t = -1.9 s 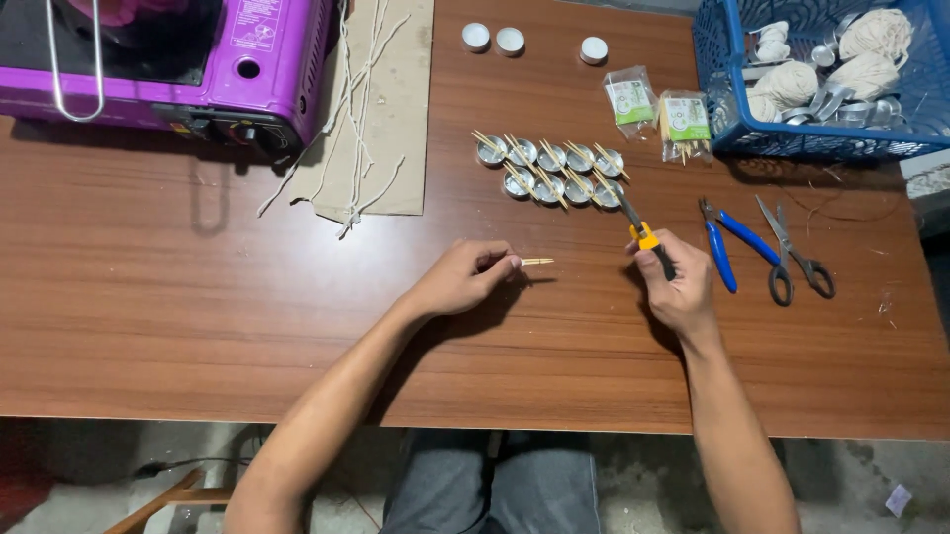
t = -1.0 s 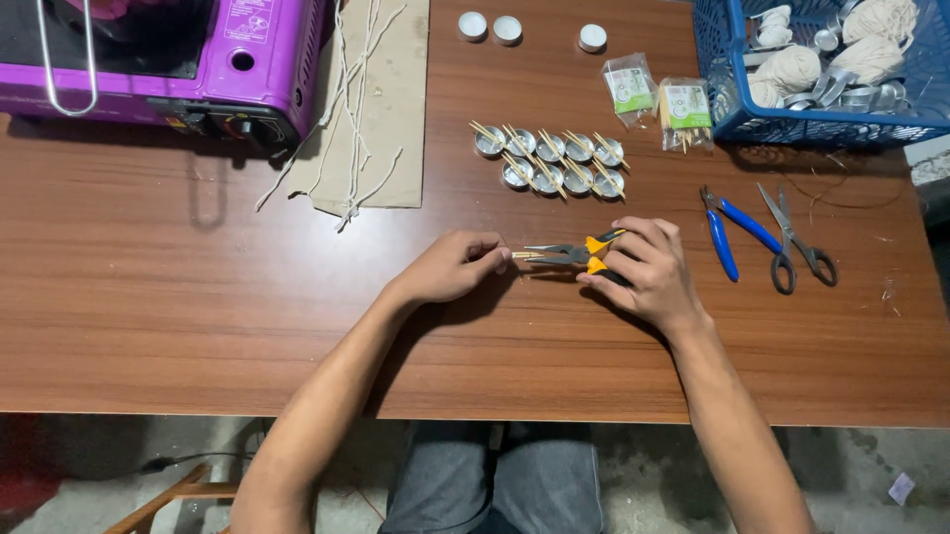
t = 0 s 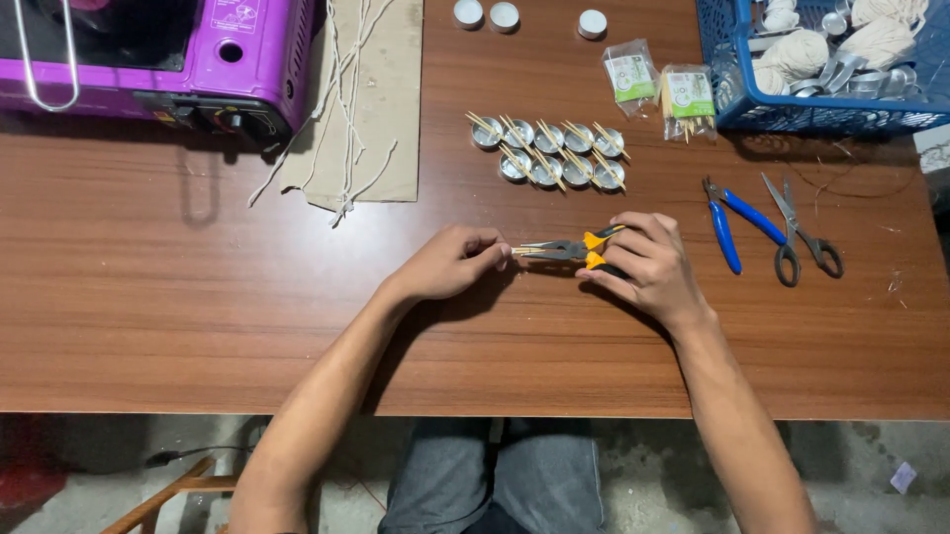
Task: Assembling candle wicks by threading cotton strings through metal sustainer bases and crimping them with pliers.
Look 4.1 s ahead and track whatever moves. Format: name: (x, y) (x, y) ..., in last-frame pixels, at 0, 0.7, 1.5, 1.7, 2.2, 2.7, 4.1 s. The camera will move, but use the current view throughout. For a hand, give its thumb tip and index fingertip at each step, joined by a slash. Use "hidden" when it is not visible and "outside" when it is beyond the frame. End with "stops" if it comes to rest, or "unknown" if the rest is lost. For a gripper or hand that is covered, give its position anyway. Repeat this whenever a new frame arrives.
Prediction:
toothpick pair holding a wick: (517, 252) (517, 253) (518, 251) (519, 250) (519, 252) (520, 252) (519, 212)
left hand: (506, 246)/(507, 268) (502, 247)/(503, 270) (505, 245)/(506, 268) (504, 246)/(505, 267) (506, 245)/(507, 267) (508, 247)/(507, 268) (506, 223)/(519, 234)
right hand: (581, 271)/(608, 267) (580, 272)/(607, 269) (583, 270)/(613, 268) (583, 271)/(613, 268) (582, 272)/(612, 269) (583, 272)/(611, 270) (579, 262)/(548, 267)

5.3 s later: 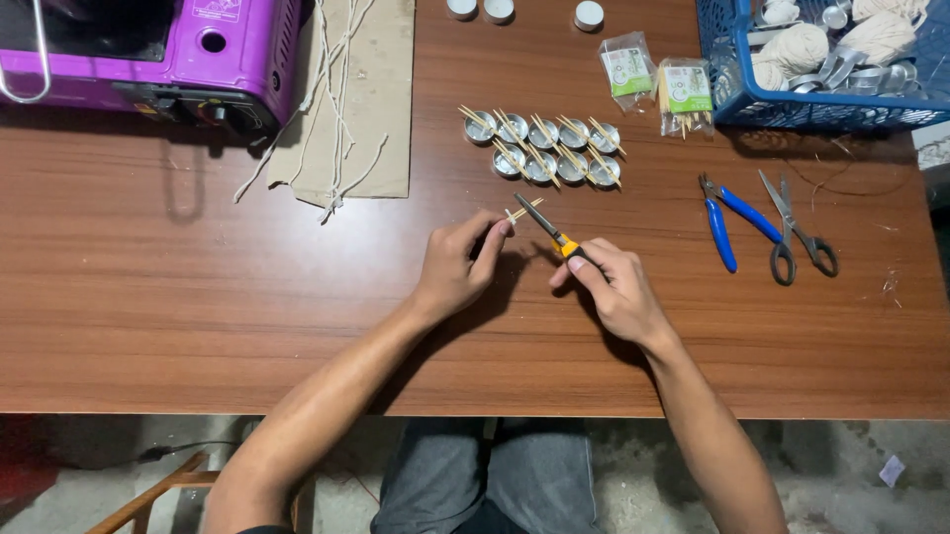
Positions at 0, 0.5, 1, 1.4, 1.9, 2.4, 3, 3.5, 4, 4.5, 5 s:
left hand: (505, 223)/(511, 234) (509, 227)/(517, 237) (509, 225)/(519, 235) (508, 224)/(517, 238) (513, 232)/(517, 244) (514, 233)/(520, 245) (512, 229)/(506, 262) stops
right hand: (571, 259)/(553, 282) (572, 262)/(566, 283) (571, 262)/(571, 291) (574, 257)/(565, 283) (573, 268)/(570, 289) (570, 259)/(572, 294) (569, 263)/(558, 291) (572, 265)/(563, 292) (573, 268)/(553, 285) (572, 269)/(551, 288) (572, 270)/(565, 301)

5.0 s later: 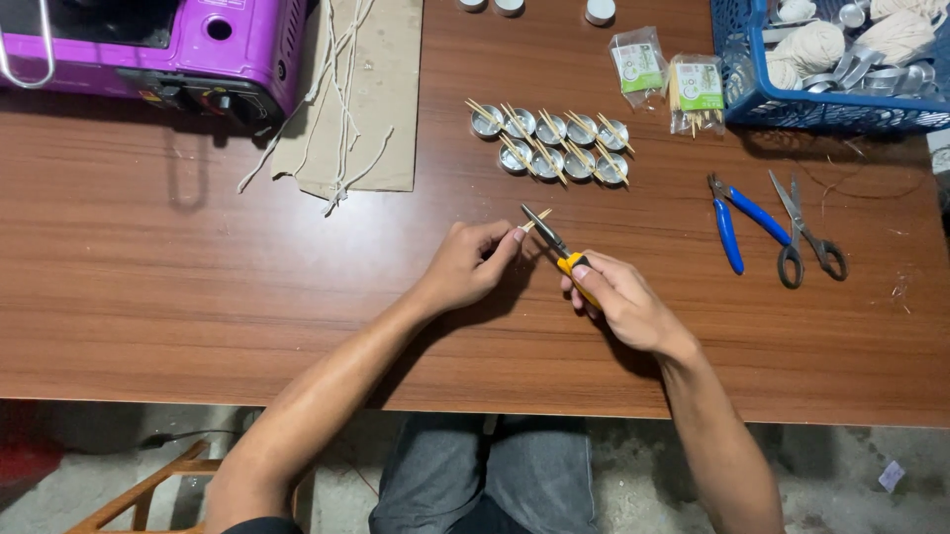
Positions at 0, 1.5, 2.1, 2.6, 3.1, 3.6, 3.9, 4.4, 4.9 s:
yellow and black needle-nose pliers: (570, 261) (671, 211) stops
toothpick pair holding a wick: (531, 223) (517, 221) (532, 256) (533, 262) (528, 242) (526, 232) (525, 230) (507, 212) (507, 211)
aluminum tealight cup: hidden hidden hidden hidden hidden hidden hidden (848, 63) (813, 88)
left hand: (524, 230)/(516, 263) (489, 221)/(490, 253) (522, 257)/(502, 279) (530, 266)/(505, 279) (513, 242)/(495, 267) (502, 231)/(489, 263) (503, 231)/(480, 256) (483, 213)/(469, 242) (485, 209)/(468, 240)
right hand: (578, 268)/(570, 300) (658, 228)/(673, 234) (545, 267)/(546, 252) (540, 269)/(540, 265) (638, 213)/(645, 194) (829, 61)/(836, 101) (817, 54)/(851, 84) (849, 81)/(841, 100) (819, 92)/(831, 91)

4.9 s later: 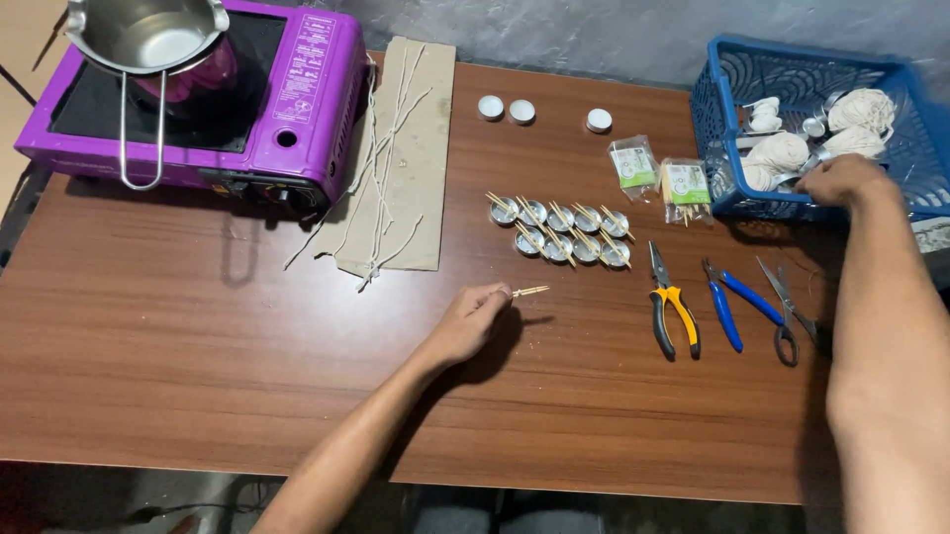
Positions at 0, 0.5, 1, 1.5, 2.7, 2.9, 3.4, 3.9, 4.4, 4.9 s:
toothpick pair holding a wick: (527, 291) (525, 289) (465, 241) (462, 237) (510, 287) (509, 276) (508, 238) stops
aluminum tealight cup: (788, 185) (788, 183) (745, 195) (498, 265) (504, 245) stops
left hand: (507, 289)/(492, 317) (503, 288)/(488, 315) (447, 254)/(438, 279) (445, 250)/(446, 276) (496, 282)/(486, 308) (488, 265)/(484, 291) (468, 255)/(478, 268) stops
right hand: (795, 189)/(805, 187) (792, 187)/(808, 185) (748, 213)/(749, 217) (504, 280)/(509, 278) (529, 289)/(527, 284) (529, 282)/(527, 279) (530, 257)/(531, 255) (528, 257)/(530, 256) (528, 258)/(530, 257) (523, 256)/(522, 250)

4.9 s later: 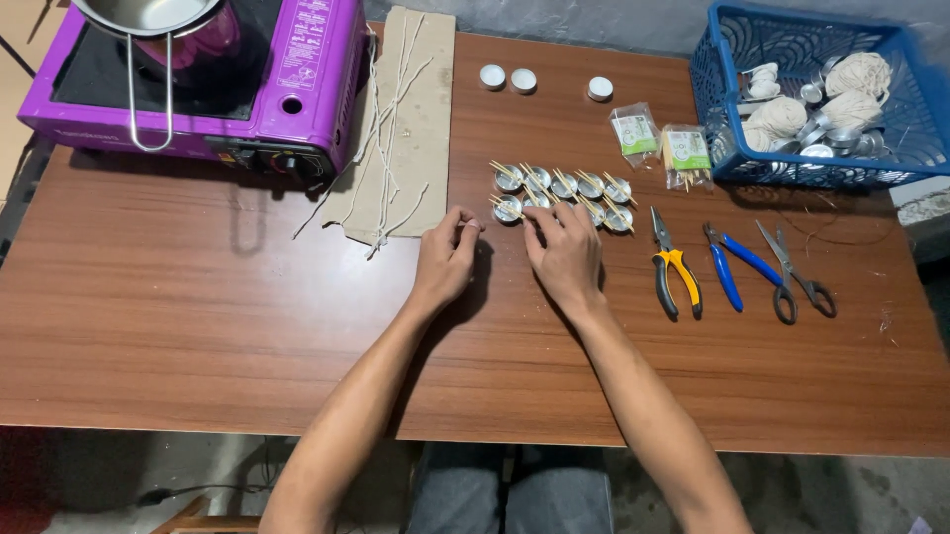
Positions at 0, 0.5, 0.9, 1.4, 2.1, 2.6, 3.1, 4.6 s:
left hand: (473, 222)/(483, 229) (471, 223)/(481, 227) (472, 225)/(483, 229) (472, 224)/(482, 228) (477, 227)/(484, 232) (514, 234)/(485, 229) (508, 226)/(483, 231) (504, 225)/(488, 231)
right hand: (526, 222)/(525, 216) (516, 215)/(502, 204) (518, 216)/(504, 202) (519, 212)/(507, 206) (537, 203)/(525, 195) (580, 252)/(577, 249) (569, 261)/(566, 262) (640, 205)/(641, 200)

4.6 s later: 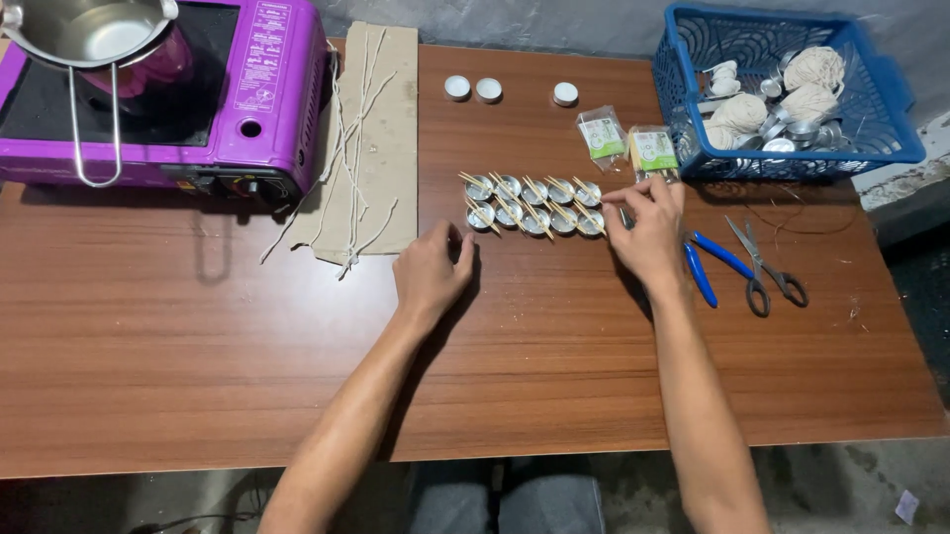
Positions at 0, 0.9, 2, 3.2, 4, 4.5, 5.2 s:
right hand: (608, 210)/(607, 205) (591, 201)/(593, 189) (559, 174)/(561, 166) (550, 181)/(555, 183) (549, 170)/(549, 174) (557, 171)/(557, 178) (571, 158)/(569, 151)

